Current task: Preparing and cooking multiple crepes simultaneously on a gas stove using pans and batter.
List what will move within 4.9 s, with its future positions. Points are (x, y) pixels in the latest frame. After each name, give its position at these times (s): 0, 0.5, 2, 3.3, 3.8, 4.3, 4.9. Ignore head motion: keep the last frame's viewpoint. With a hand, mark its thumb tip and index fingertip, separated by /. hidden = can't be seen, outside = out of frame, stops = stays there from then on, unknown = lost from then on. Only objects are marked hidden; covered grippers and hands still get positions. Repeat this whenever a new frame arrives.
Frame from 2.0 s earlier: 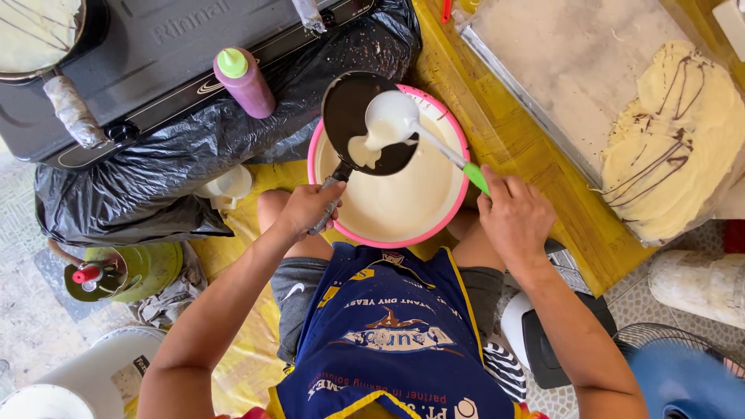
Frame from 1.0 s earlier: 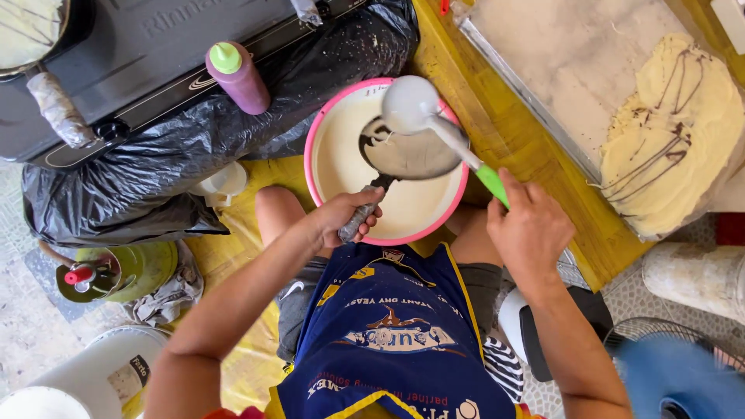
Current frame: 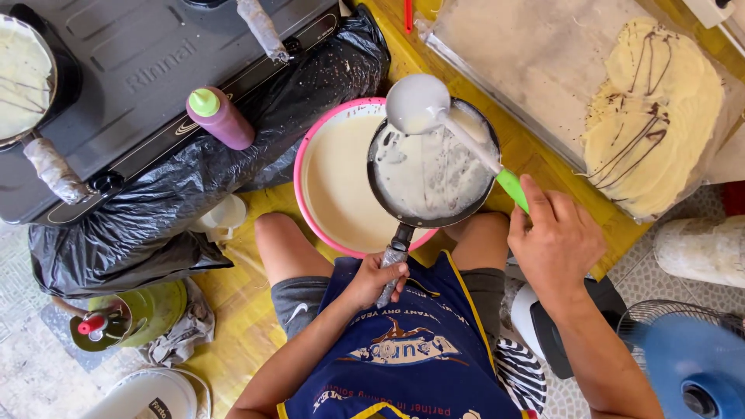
black crepe pan with wrapped handle: (433, 163) (429, 164) (365, 160) outside hidden hidden outside
black crepe pan with wrapped handle: (23, 79) (23, 79) (23, 79) (434, 58) outside (708, 30) (92, 156)
ladle with green handle: (456, 130) (454, 122) (427, 232) (446, 230) stops
left hand: (407, 265)/(405, 273) (393, 262)/(390, 271) (321, 224)/(321, 228) (59, 137)/(83, 150) unknown
right hand: (527, 200)/(524, 181) (519, 197)/(525, 178) (428, 243)/(441, 234) (487, 173)/(453, 160) (654, 171)/(674, 162) (684, 122)/(724, 91) (269, 192)/(281, 178)

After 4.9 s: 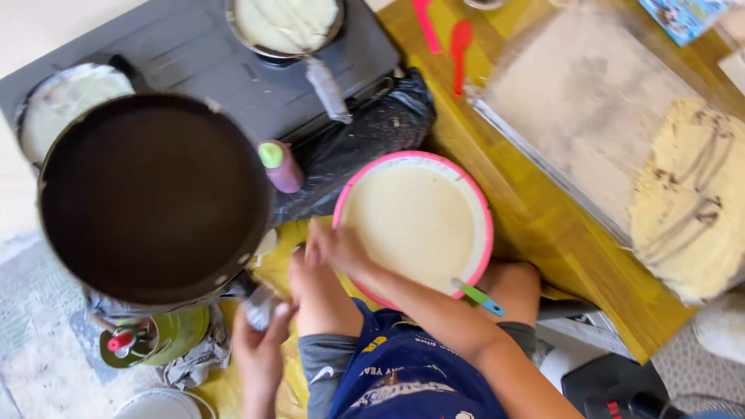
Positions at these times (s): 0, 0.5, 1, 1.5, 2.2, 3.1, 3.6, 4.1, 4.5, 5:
black crepe pan with wrapped handle: (155, 200) (223, 251) (446, 252) (421, 219) (197, 261) (388, 206) (388, 196) (392, 190) (442, 207) (455, 234)
ladle with green handle: (475, 296) (475, 296) (475, 296) (475, 296) hidden (498, 250) (451, 229) (453, 216) (461, 241) (499, 234)
purple squeeze bottle with green cap: (281, 166) (322, 174) (493, 250) (500, 264) (289, 158) stops
left hand: (288, 310)/(275, 298) (272, 353)/(271, 362) (411, 332)/(400, 338) (391, 316)/(381, 324) (272, 366)/(272, 373) (348, 280)/(322, 282) (363, 257)/(356, 277) (380, 277)/(388, 290) (410, 262)/(411, 285) (414, 304)/(399, 313)
right hand: (308, 245)/(319, 232) (305, 183)/(334, 154) (478, 280)/(498, 245) (467, 276)/(500, 237) (338, 210)/(354, 178) (547, 276)/(552, 268) (518, 279)/(512, 253) (530, 276)/(526, 251) (527, 296)/(526, 270) (532, 293)/(542, 272)

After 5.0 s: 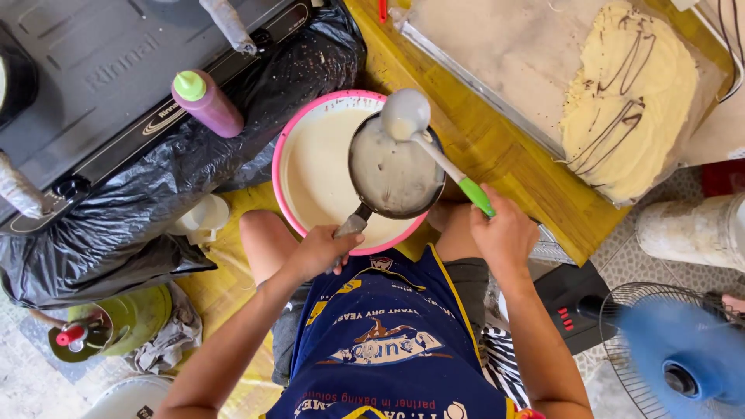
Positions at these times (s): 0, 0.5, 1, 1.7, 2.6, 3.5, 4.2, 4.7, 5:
black crepe pan with wrapped handle: (397, 164) (409, 167) (393, 158) (352, 160) (350, 151) outside outside stops
black crepe pan with wrapped handle: (226, 21) (226, 21) (226, 21) (226, 21) (226, 21) outside (698, 32) (679, 5) outside
ladle with green handle: (435, 154) (445, 150) (416, 182) (425, 199) (416, 218) (436, 223) stops
left hand: (362, 238)/(350, 250) (372, 251)/(363, 260) (359, 243)/(354, 255) (307, 238)/(281, 241) (295, 217)/(278, 212) (233, 9)/(249, 33) (226, 39)/(275, 35) (326, 153)/(356, 165) (453, 159)/(440, 130)
right hand: (475, 210)/(483, 187) (493, 216)/(502, 195) (467, 231)/(475, 211) (454, 230)/(455, 219) (424, 216)/(426, 214) outside (623, 148)/(641, 136) (646, 124)/(684, 92) (500, 92)/(519, 78)

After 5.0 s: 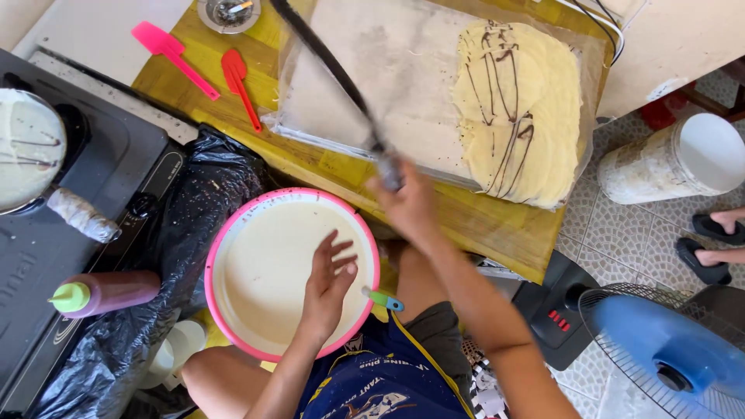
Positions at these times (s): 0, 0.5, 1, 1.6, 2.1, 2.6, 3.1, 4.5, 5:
black crepe pan with wrapped handle: (324, 58) (78, 259) outside (314, 293) (248, 289) outside (245, 319) (238, 271) (291, 267)
ladle with green handle: (382, 299) (382, 299) (382, 299) (382, 299) (382, 299) (373, 299) (363, 298) (261, 283) (300, 286)
purple squeeze bottle with green cap: (107, 293) (107, 290) (108, 288) (342, 303) (311, 296) (109, 292) stops
left hand: (351, 266)/(334, 233) (242, 351)/(236, 323) outside (321, 382)/(321, 385) (281, 398)/(280, 401) outside (272, 411)/outside (273, 350)/(288, 356) (295, 330)/(303, 345)
right hand: (373, 181)/(387, 159) (250, 292)/(238, 311) (102, 304)/(114, 252) (340, 326)/(337, 278) (280, 314)/(306, 250) (121, 310)/(113, 248) (364, 301)/(375, 300) (372, 292)/(341, 281) (389, 302)/(369, 281)

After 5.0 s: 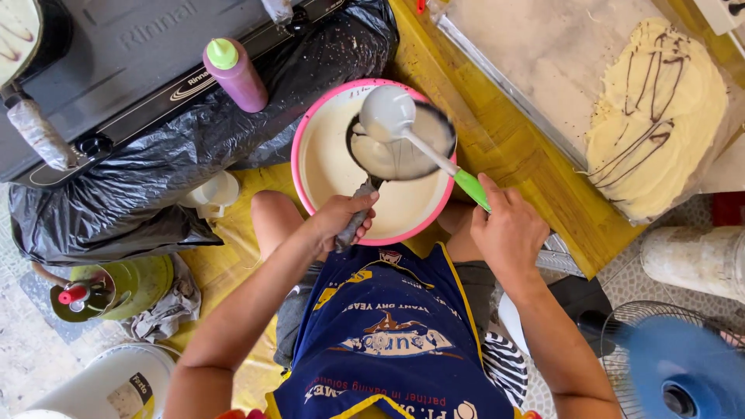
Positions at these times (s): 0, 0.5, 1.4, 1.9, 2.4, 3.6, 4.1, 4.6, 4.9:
black crepe pan with wrapped handle: (16, 37) (16, 37) (16, 37) (16, 37) (16, 37) (425, 42) (693, 85) (710, 63) outside
black crepe pan with wrapped handle: (402, 141) (421, 149) (381, 159) (353, 156) (344, 148) outside hidden hidden hidden
ladle with green handle: (424, 148) (468, 141) (428, 212) (421, 224) hidden (443, 228) stops
left hand: (377, 197)/(372, 216) (376, 233)/(365, 239) (301, 206)/(299, 209) (307, 208)/(312, 211) (319, 213)/(322, 218) (36, 96)/(68, 118) unknown
right hand: (484, 207)/(482, 178) (508, 214)/(517, 185) (457, 238)/(448, 223) (439, 237)/(426, 223) (129, 163)/(143, 148) (486, 176)/(456, 152) (609, 193)/(609, 210) (671, 170)/(722, 137) (540, 127)/(495, 136)

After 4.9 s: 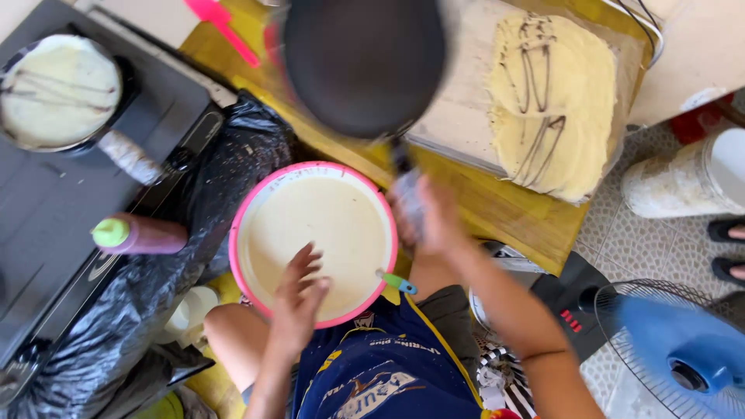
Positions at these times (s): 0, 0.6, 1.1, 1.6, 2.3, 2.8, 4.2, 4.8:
black crepe pan with wrapped handle: (361, 61) outside (293, 269) (336, 254) (273, 252) outside (281, 237) (266, 230)
ladle with green handle: (396, 282) (396, 282) (396, 282) (396, 282) (396, 282) hidden (313, 277) (244, 263)
purple squeeze bottle with green cap: (141, 235) (134, 231) (343, 303) (390, 275) (332, 289) (132, 248) stops
left hand: (326, 280)/(312, 244) outside (308, 364)/(305, 389) (344, 348)/(341, 355) (300, 348)/(297, 358) outside (268, 315)/(270, 332) (280, 321)/(299, 328)
right hand: (427, 177)/(397, 195) (128, 266)/(140, 201) (320, 336)/(323, 277) (367, 297)/(384, 248) (309, 312)/(318, 265) (142, 271)/(133, 222) (398, 274)/(392, 248) (376, 253)/(356, 242)

